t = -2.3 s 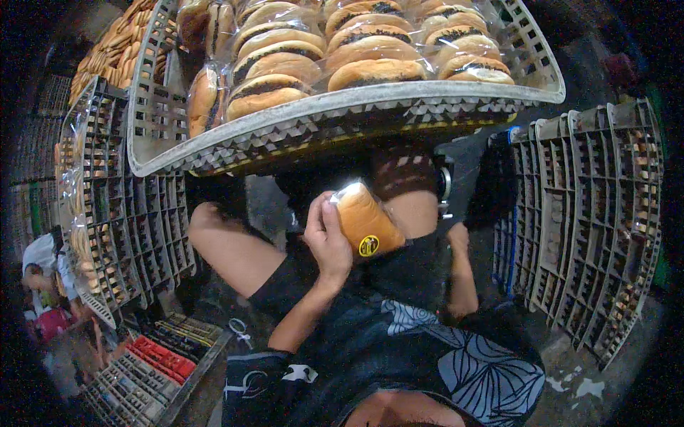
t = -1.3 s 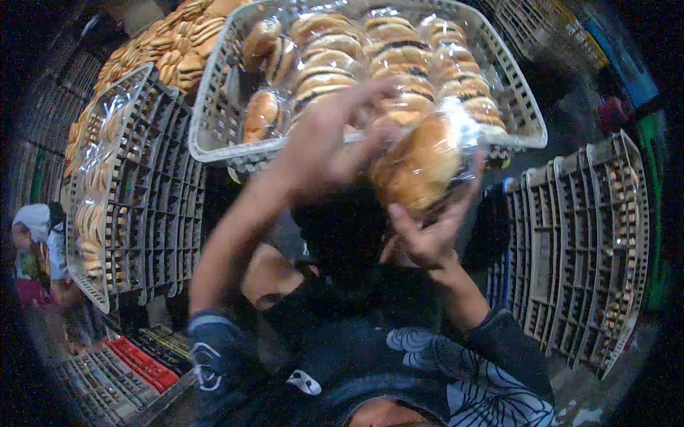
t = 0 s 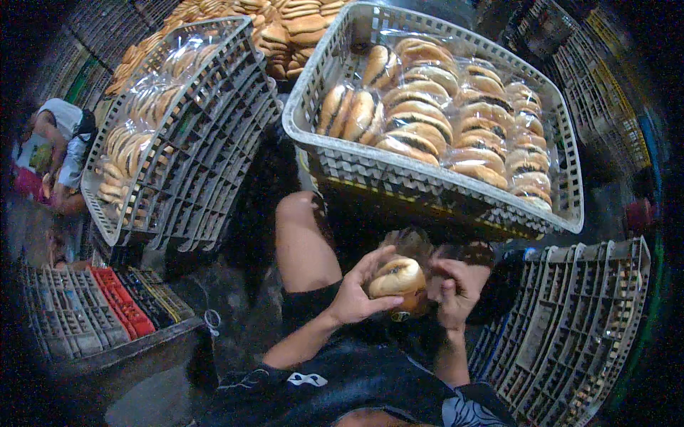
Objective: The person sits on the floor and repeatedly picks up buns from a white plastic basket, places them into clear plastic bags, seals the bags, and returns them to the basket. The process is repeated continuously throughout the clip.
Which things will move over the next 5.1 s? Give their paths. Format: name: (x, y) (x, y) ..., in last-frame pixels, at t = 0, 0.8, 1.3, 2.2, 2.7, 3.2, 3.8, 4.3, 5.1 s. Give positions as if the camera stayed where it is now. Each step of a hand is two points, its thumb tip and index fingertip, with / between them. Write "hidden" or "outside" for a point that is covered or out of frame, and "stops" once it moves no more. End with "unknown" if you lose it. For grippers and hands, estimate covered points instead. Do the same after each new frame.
filled bun in clear bag: (398, 286) (393, 310) (407, 318) (431, 305) (412, 283) (418, 293) (354, 52) (364, 59) (379, 71)
filled bun in clear bag: (379, 66) (379, 66) (379, 66) (379, 66) (379, 66) (379, 66) (379, 66) (366, 56) (442, 300)
left hand: (401, 305)/(393, 244) (402, 296)/(400, 279) (403, 284)/(403, 271) (429, 273)/(432, 269) (411, 261)/(411, 256) (425, 304)/(427, 279) (381, 21)/(355, 11) (390, 61)/(376, 53) (402, 323)/(403, 261)
right hand: (433, 281)/(437, 264) (424, 284)/(418, 270) (411, 279)/(414, 274) (463, 280)/(474, 283) (453, 310)/(454, 311) (426, 276)/(426, 267) (426, 134)/(446, 123) (449, 126)/(463, 120) (474, 297)/(464, 300)

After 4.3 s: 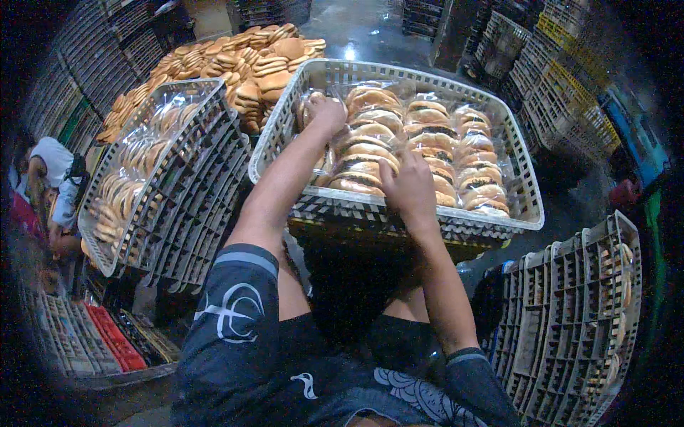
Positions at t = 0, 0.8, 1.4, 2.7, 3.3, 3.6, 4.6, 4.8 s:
filled bun in clear bag: (316, 110) (399, 315) (375, 321) (403, 319) (378, 307) (375, 306) (322, 95) (316, 92)
left hand: (340, 111)/(329, 106) (367, 341)/(364, 286) (384, 322)/(379, 303) (408, 304)/(405, 290) (370, 281)/(371, 276) (378, 303)/(375, 287) (366, 114)/(352, 97) (369, 177)/(367, 168)
right hand: (384, 160)/(398, 153) (432, 308)/(425, 313) (393, 307)/(394, 294) (428, 303)/(455, 294) (438, 336)/(441, 341) (443, 319)/(437, 320) (430, 239)/(426, 226) (420, 275)/(412, 267)

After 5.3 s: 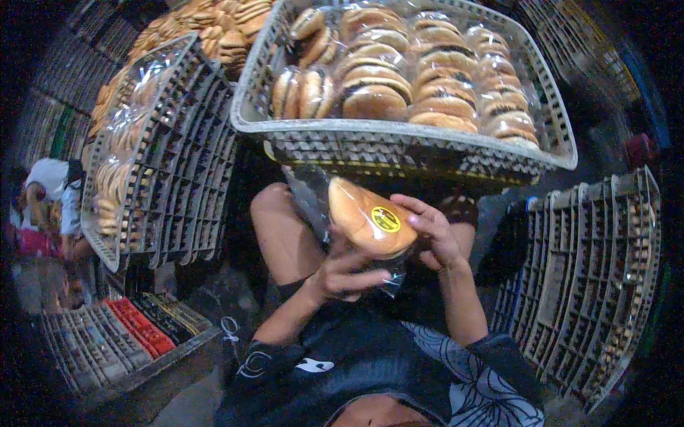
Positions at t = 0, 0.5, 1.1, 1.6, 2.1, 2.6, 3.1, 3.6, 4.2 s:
filled bun in clear bag: (369, 219) (417, 263) (397, 278) (397, 294) (374, 290) (437, 266) (409, 250) (411, 266) (375, 106)
left hand: (364, 272)/(365, 254) (388, 288)/(375, 223) (394, 273)/(395, 259) (393, 255)/(386, 243) (378, 262)/(381, 262) (417, 235)/(422, 240) (379, 222)/(389, 224) (406, 271)/(406, 255) (402, 85)/(376, 82)
right hand: (430, 215)/(397, 193) (450, 256)/(444, 263) (416, 261)/(412, 248) (403, 246)/(407, 242) (383, 286)/(389, 268) (462, 247)/(474, 249) (468, 285)/(469, 287) (409, 244)/(411, 217) (435, 41)/(439, 30)

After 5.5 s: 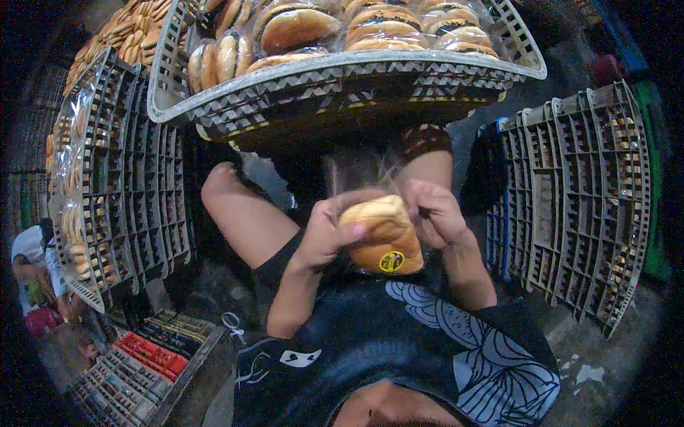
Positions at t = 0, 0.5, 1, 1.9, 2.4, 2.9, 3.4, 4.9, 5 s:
filled bun in clear bag: (382, 235) (372, 227) (368, 233) (403, 203) (402, 191) (357, 137) (283, 58) (290, 48) (290, 48)
filled bun in clear bag: (297, 29) (297, 29) (297, 29) (297, 29) (297, 29) (297, 29) (297, 29) (362, 243) (365, 243)
left hand: (365, 227)/(366, 173) (358, 197)/(361, 201) (353, 201)/(347, 189) (375, 174)/(382, 177) (390, 207)/(381, 184) (326, 128)/(327, 123) (312, 54)/(307, 50) (357, 203)/(353, 196) (358, 204)/(352, 195)
right hand: (411, 191)/(391, 207) (383, 193)/(376, 183) (362, 200)/(360, 192) (443, 195)/(449, 196) (447, 204)/(430, 202) (355, 147)/(354, 125) (300, 15)/(299, 5) (370, 205)/(362, 197) (369, 203)/(363, 196)

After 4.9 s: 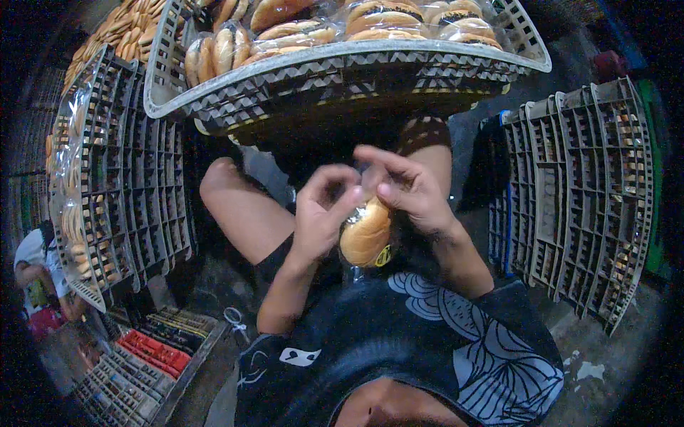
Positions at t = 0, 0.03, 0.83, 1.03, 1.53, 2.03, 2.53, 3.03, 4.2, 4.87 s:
filled bun in clear bag: (367, 232) (369, 231) (366, 224) (405, 196) (383, 197) (388, 194) outside (290, 15) (282, 14) (282, 14)
filled bun in clear bag: (286, 10) (286, 10) (286, 10) (286, 10) (286, 10) (286, 10) (286, 10) outside (376, 198) (373, 219)
left hand: (362, 190)/(357, 184) (362, 191)/(356, 182) (360, 189)/(363, 191) (399, 183)/(400, 176) (358, 167)/(365, 166) (392, 200)/(382, 175) outside outside (381, 227)/(360, 173) (362, 207)/(363, 157)
right hand: (374, 192)/(367, 184) (374, 190)/(368, 183) (372, 216)/(380, 184) (412, 182)/(432, 158) (445, 212)/(450, 214) (383, 169)/(379, 158) outside outside (433, 173)/(430, 166) (386, 175)/(376, 184)

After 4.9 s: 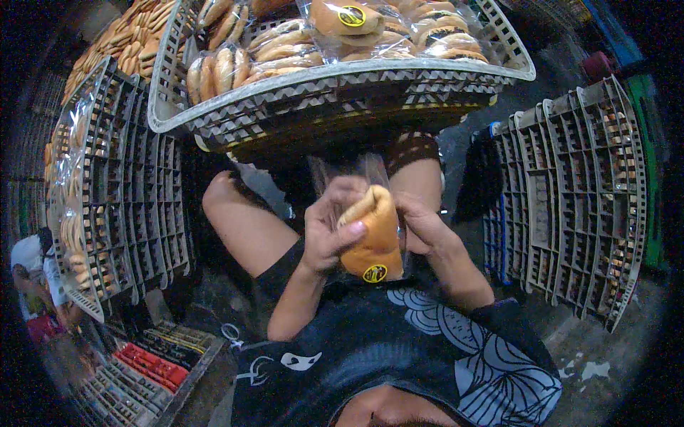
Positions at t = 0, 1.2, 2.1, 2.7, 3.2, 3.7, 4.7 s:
filled bun in clear bag: (370, 235) (348, 226) (383, 198) (395, 199) outside (275, 13) (275, 13)
filled bun in clear bag: (345, 18) (345, 18) (345, 18) (345, 18) (343, 11) outside (374, 225)
left hand: (358, 224)/(359, 176) (344, 191)/(343, 201) (358, 167)/(363, 165) (383, 205)/(375, 186) outside outside (344, 199)/(352, 179)
right hand: (382, 193)/(372, 202) (364, 205)/(358, 182) (441, 224)/(446, 227) (378, 175)/(377, 171) outside outside (395, 194)/(391, 187)

